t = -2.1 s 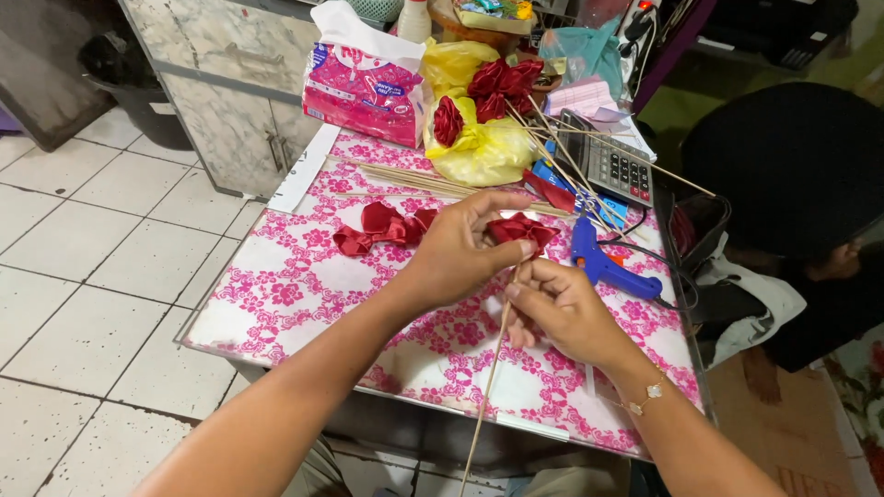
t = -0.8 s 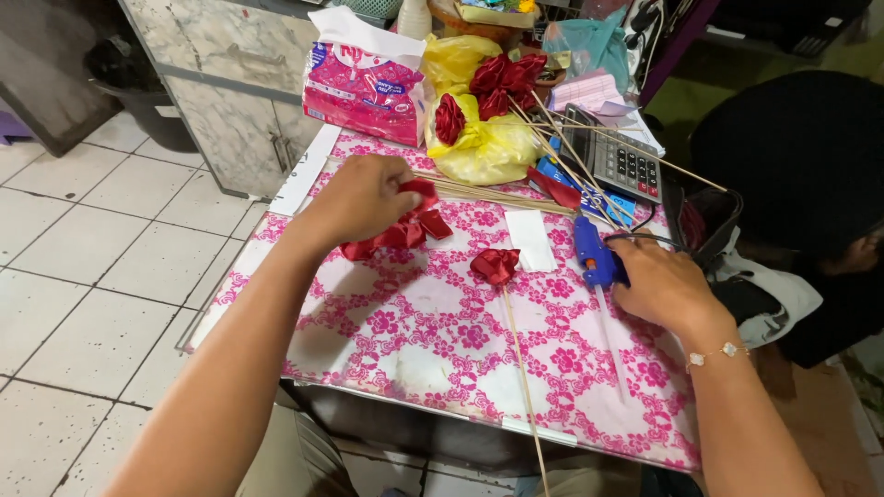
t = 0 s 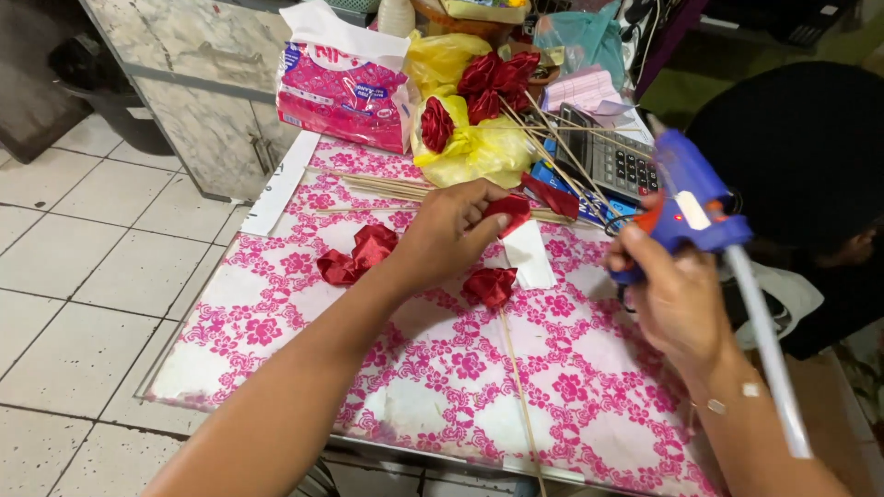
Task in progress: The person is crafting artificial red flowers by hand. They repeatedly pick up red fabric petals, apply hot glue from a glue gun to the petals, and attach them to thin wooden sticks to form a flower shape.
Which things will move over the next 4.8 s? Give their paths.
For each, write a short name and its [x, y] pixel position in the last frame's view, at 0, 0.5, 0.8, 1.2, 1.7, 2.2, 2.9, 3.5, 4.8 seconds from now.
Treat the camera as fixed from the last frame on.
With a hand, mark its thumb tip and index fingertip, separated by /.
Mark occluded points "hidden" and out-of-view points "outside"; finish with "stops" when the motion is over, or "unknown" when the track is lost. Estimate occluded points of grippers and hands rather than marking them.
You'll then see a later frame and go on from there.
blue hot glue gun: [689, 204] [653, 202] [674, 209] [646, 208] [587, 247] [576, 251] [577, 254] [576, 249] [591, 246]
red fabric petal: [508, 213] [550, 221] [566, 227] [520, 211] [493, 184] [494, 184] [496, 186] [491, 182] [495, 188]
left hand: [504, 222]/[511, 212] [492, 199]/[498, 206] [496, 206]/[489, 229] [509, 224]/[538, 208] [464, 201]/[504, 163] [468, 206]/[507, 165] stops
right hand: [628, 230]/[639, 206] [571, 226]/[608, 203] [586, 235]/[626, 206] [573, 238]/[578, 227] [551, 272]/[572, 312] [546, 270]/[550, 270] [551, 281]/[549, 256] [547, 267]/[544, 228] [559, 266]/[565, 234]

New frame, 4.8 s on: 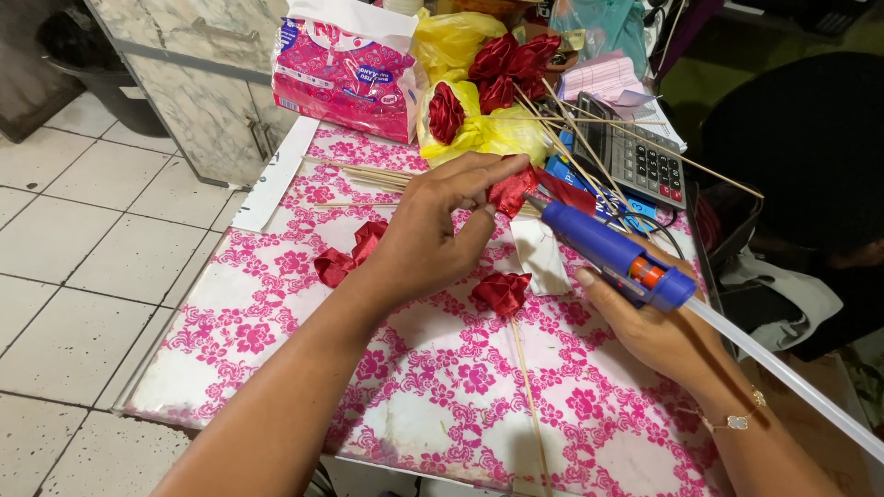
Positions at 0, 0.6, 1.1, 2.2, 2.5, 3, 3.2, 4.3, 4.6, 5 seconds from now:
red fabric flower on wooden stick: [501, 294] [501, 294] [501, 294] [501, 294] [501, 294] [506, 293] [520, 292] [531, 259] stops
blue hot glue gun: [616, 257] [601, 266] [594, 265] [621, 315] stops
red fabric petal: [512, 191] [514, 190] [517, 193] [588, 284] [592, 291] [606, 246] [603, 251] [561, 268] stops
left hand: [486, 210]/[529, 158] [487, 213]/[529, 162] [488, 216]/[531, 162] [539, 294]/[551, 212] [539, 298]/[555, 217] [492, 307]/[484, 287] [505, 294]/[492, 283] [524, 290]/[540, 251] [531, 286]/[539, 258] [535, 280]/[543, 259]
right hand: [578, 277]/[585, 241] [567, 281]/[562, 230] [576, 289]/[599, 272] [580, 276]/[563, 233] [573, 286]/[572, 271] [616, 248]/[620, 237] [625, 250]/[625, 234] [571, 253]/[563, 246] [567, 255]/[557, 244] [563, 254]/[553, 247]

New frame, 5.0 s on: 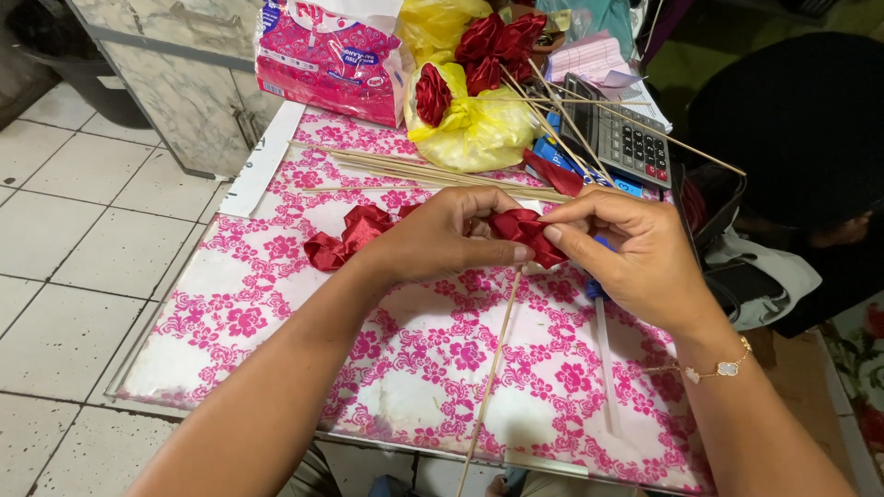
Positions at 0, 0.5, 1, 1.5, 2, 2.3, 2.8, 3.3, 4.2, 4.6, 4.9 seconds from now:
red fabric flower on wooden stick: [518, 232] [522, 225] [525, 222] [532, 224] [544, 226] [561, 228] [562, 238] [568, 224] [565, 255] [558, 255] [553, 242]
red fabric petal: [544, 243] [544, 226] [543, 221] [541, 221] hidden hidden hidden hidden hidden hidden hidden
left hand: [525, 256]/[532, 236] [523, 244]/[528, 224] [524, 242]/[526, 222] [523, 240]/[535, 221] [543, 246]/[553, 219] [539, 258]/[560, 221] [535, 255]/[555, 238] [532, 244]/[541, 200] [526, 280]/[536, 239] [528, 267]/[535, 244] [509, 249]/[521, 228]
right hand: [552, 230]/[542, 223] [547, 246]/[565, 208] [539, 242]/[565, 213] [541, 237]/[571, 205] [562, 237]/[564, 207] [580, 236]/[586, 229] [576, 237]/[583, 230] [580, 225]/[583, 215] [565, 266]/[569, 248] [554, 266]/[560, 240] [552, 269]/[549, 222]

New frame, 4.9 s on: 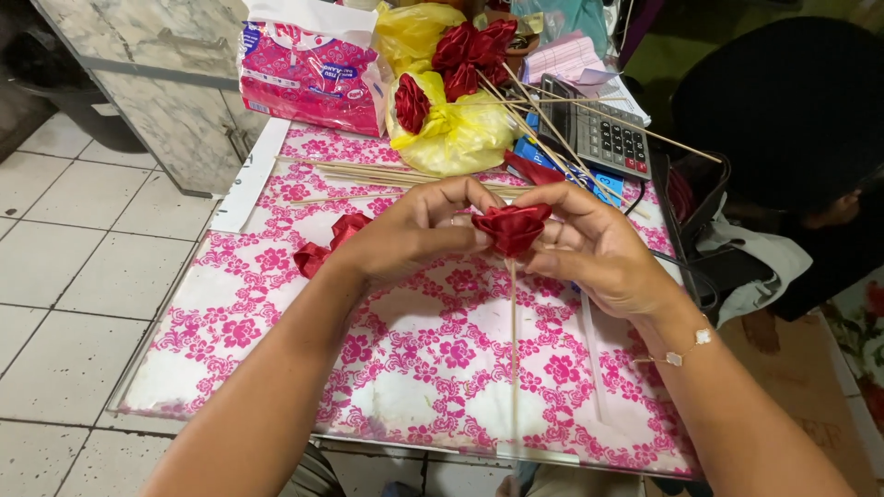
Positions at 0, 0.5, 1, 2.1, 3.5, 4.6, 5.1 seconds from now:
red fabric flower on wooden stick: [511, 231] [492, 233] [403, 273] stops
blue hot glue gun: [653, 278] [653, 278] [653, 278] [664, 240] [633, 196] [556, 228] [553, 230]
red fabric petal: hidden hidden hidden [431, 170] [503, 213] [465, 172] [465, 171]
left hand: [483, 243]/[494, 222] [489, 253]/[502, 219] [397, 222]/[387, 205] [425, 164]/[428, 136] [495, 226]/[515, 184] [443, 194]/[475, 147] [443, 194]/[476, 145]
right hand: [525, 259]/[520, 214] [516, 250]/[517, 221] [540, 228]/[528, 217] [637, 296]/[633, 252] [548, 232]/[588, 204] [535, 257]/[564, 288] [533, 256]/[550, 268]

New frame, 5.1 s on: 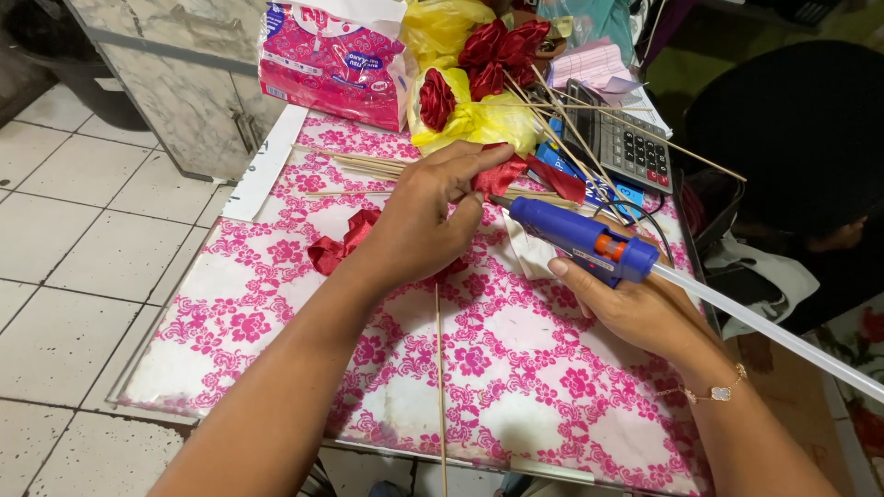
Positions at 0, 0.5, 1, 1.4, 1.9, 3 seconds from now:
blue hot glue gun: [583, 240] [586, 238] [604, 228] [612, 220] [592, 237] [614, 249]
left hand: [473, 195]/[512, 147] [471, 190]/[510, 143] [474, 195]/[514, 142] [477, 203]/[521, 148] [475, 194]/[513, 139] [468, 189]/[498, 114]
right hand: [557, 265]/[573, 278] [561, 261]/[576, 273] [571, 248]/[596, 296] [578, 239]/[599, 289] [565, 263]/[584, 284] [631, 281]/[643, 266]

